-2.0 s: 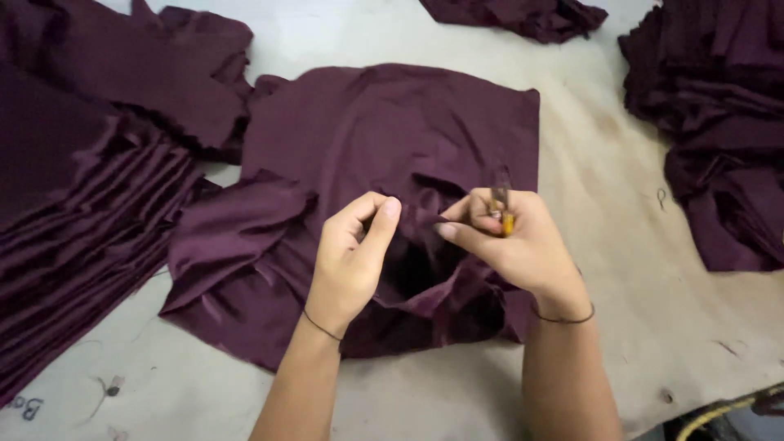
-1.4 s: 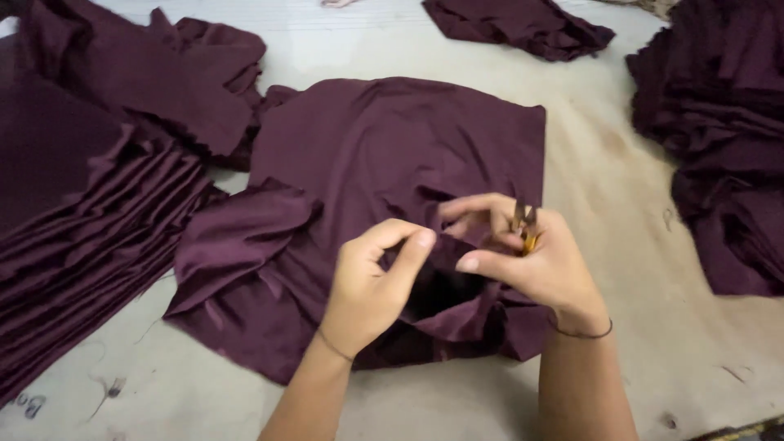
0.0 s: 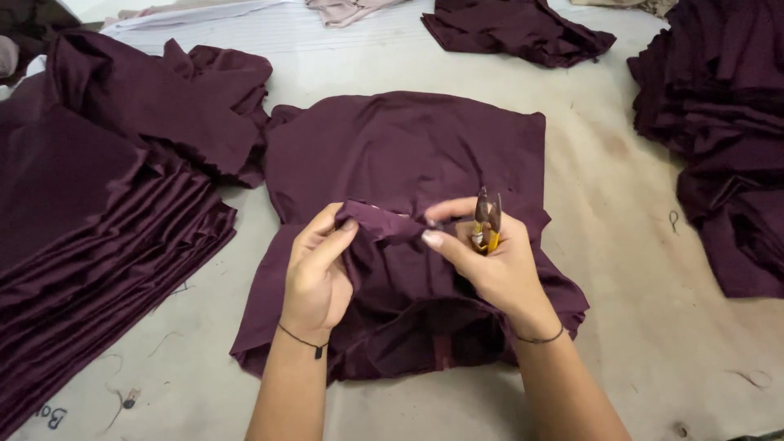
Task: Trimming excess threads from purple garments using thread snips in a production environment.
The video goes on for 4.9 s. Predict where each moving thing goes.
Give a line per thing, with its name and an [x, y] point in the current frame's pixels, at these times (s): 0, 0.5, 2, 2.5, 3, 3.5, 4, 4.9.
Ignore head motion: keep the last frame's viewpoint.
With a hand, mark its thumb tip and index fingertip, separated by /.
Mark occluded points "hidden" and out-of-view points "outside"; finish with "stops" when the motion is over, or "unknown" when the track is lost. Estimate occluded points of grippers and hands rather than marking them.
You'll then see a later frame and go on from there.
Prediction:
purple satin short-sleeved top: [407, 227] [416, 221] [402, 218] [403, 217] [393, 224] [407, 229] [390, 243] [406, 243]
yellow-handled thread snips: [488, 224] [523, 198] [443, 248] [445, 252] [592, 205] [694, 172] [436, 275] [587, 190]
left hand: [350, 224]/[364, 209] [386, 259]/[417, 246] [417, 262]/[422, 257] [414, 264]/[421, 256] [403, 268]/[422, 264] [409, 278]/[395, 232] [373, 256]/[380, 234] [350, 159]/[363, 147]
right hand: [429, 238]/[435, 212] [476, 213]/[469, 210] [446, 247]/[462, 282] [449, 255]/[454, 277] outside [639, 186]/[641, 170] [434, 285]/[422, 277] [546, 202]/[558, 212]

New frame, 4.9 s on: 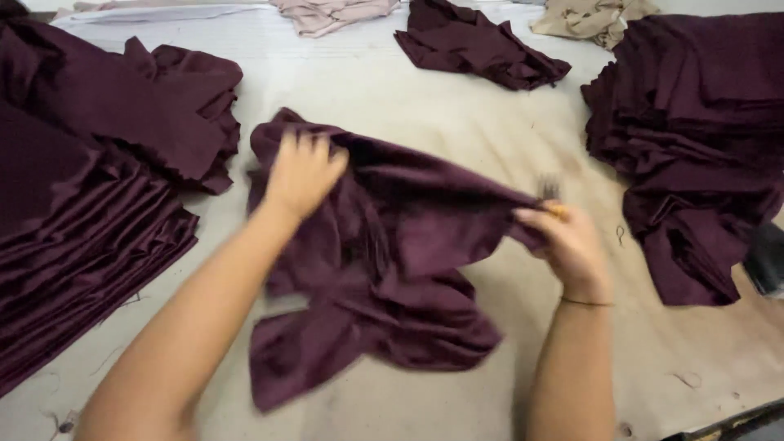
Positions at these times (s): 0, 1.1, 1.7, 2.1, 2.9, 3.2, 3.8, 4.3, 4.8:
purple satin short-sleeved top: [380, 251] [366, 203] [372, 207] [371, 207] [375, 210] [375, 211] stops
yellow-handled thread snips: [551, 202] [490, 254] [497, 254] [501, 256] [477, 274] [479, 275] [529, 268] [503, 281] [498, 291]
left hand: [324, 166]/[337, 155] [403, 269]/[418, 263] [416, 271]/[420, 272] [404, 272]/[423, 269] [417, 291]/[437, 276] [417, 289]/[439, 279] [425, 290]/[434, 258] [420, 286]/[434, 282] [434, 304]/[438, 313]
right hand: [513, 213]/[525, 223] [443, 262]/[441, 262] [455, 252]/[468, 278] [485, 261]/[461, 239] [448, 301]/[472, 260] [452, 299]/[472, 261] [477, 286]/[468, 251] [458, 283]/[456, 297] [459, 292]/[459, 308]

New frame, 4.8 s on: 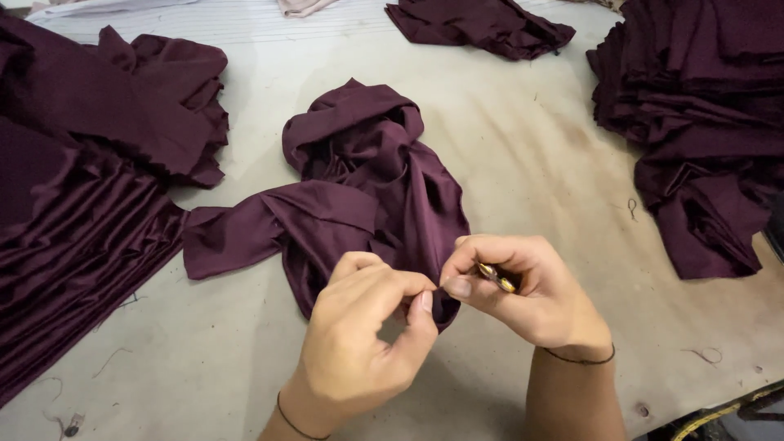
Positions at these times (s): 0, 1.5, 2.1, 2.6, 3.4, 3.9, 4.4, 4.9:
purple satin short-sleeved top: [355, 202] [360, 205] [364, 207] [374, 204] [374, 205] [372, 204] [346, 224] [381, 242]
yellow-handled thread snips: [495, 277] [502, 284] [515, 297] [501, 301] [506, 305] [497, 276] [502, 189] [652, 229]
left hand: [424, 294]/[430, 303] [429, 301]/[442, 308] [408, 301]/[402, 268] [438, 297]/[443, 305] [438, 307]/[434, 319] [427, 307]/[430, 305] [145, 269]/[101, 312] [126, 239]/[99, 239]
right hand: [452, 279]/[453, 297] [459, 286]/[461, 304] [462, 306]/[463, 303] [472, 246]/[474, 254] [492, 274]/[501, 260] [474, 261]/[468, 233] [481, 186]/[486, 184] [612, 238]/[619, 251]

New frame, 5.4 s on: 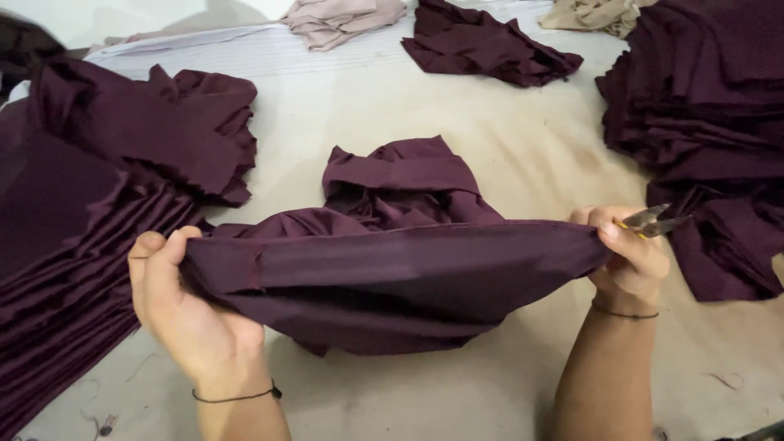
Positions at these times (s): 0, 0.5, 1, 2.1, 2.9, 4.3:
purple satin short-sleeved top: [386, 257] [396, 250] [385, 257] [404, 275] [378, 259] [380, 268]
yellow-handled thread snips: [647, 223] [525, 223] [476, 235] [637, 192] [531, 216] [584, 242]
left hand: [178, 245]/[161, 248] [360, 222]/[352, 210] [365, 252]/[360, 250] [235, 244]/[238, 255] [309, 232]/[318, 249] [236, 216]/[242, 225]
right hand: [606, 232]/[618, 254] [497, 228]/[495, 231] [481, 255]/[458, 227] [584, 199]/[589, 193] [503, 232]/[498, 201] [542, 263]/[538, 254]

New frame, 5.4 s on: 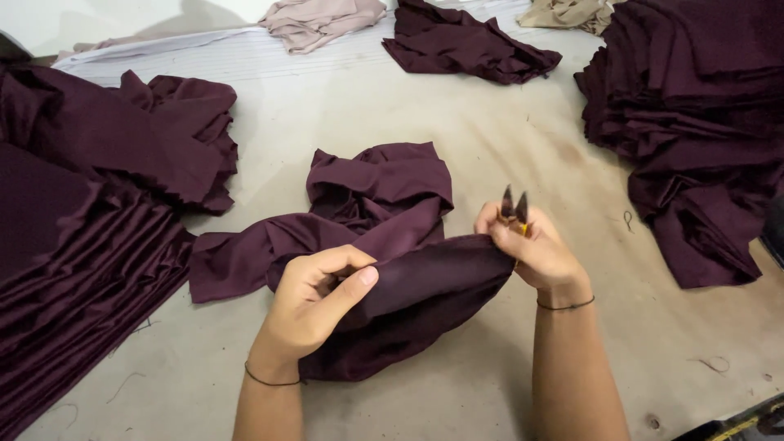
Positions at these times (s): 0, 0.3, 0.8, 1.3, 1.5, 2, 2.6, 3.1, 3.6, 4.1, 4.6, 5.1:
purple satin short-sleeved top: [374, 251] [376, 253] [373, 254] [366, 251] [363, 249] [359, 251] [361, 251] [366, 250] [363, 258] [386, 247] [357, 243] [360, 238]
yellow-handled thread snips: [514, 213] [510, 223] [520, 225] [567, 254] [575, 257] [570, 258] [572, 263] [496, 238] [504, 241] [508, 256] [500, 267] [514, 266]
left hand: [374, 270]/[372, 290] [367, 267]/[375, 290] [372, 275]/[376, 296] [403, 296]/[404, 317] [400, 305]/[400, 327] [392, 316]/[398, 334] [386, 303]/[392, 327] [360, 282]/[370, 296] [285, 246]/[303, 251] [379, 260]/[367, 217] [411, 291]/[407, 283] [401, 287]/[377, 285]
right hand: [492, 230]/[483, 241] [474, 240]/[469, 229] [490, 246]/[487, 237] [528, 273]/[527, 267] [528, 276]/[528, 271] [525, 278]/[525, 274] [524, 281]/[530, 279] [483, 246]/[478, 238] [463, 253]/[500, 248] [456, 271]/[496, 264] [454, 294]/[493, 277] [488, 281]/[475, 256]

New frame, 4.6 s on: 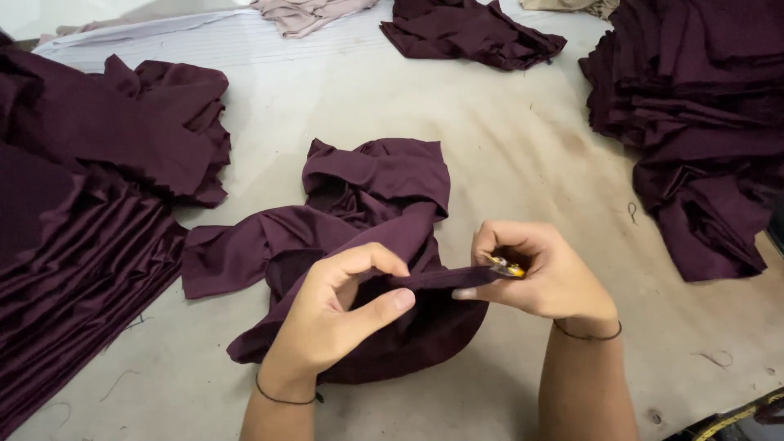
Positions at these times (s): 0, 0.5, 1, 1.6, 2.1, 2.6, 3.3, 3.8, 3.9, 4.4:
yellow-handled thread snips: [505, 267] [521, 269] [506, 282] [497, 300] [511, 271] [489, 288] [484, 291] [475, 297] [475, 297] [468, 300]
left hand: [412, 294]/[408, 286] [402, 291]/[376, 290] [385, 299]/[358, 307] [401, 309]/[367, 310] [395, 296]/[375, 295] [404, 307]/[386, 301] [413, 312]/[399, 302] [415, 315]/[403, 300] stops
right hand: [456, 295]/[498, 278] [494, 285]/[480, 257] [455, 308]/[473, 300] [469, 296]/[484, 302] [495, 297]/[474, 241] [481, 299]/[484, 254] [478, 299]/[481, 258] [475, 303]/[475, 266] [475, 303]/[474, 267] [474, 305]/[470, 270]

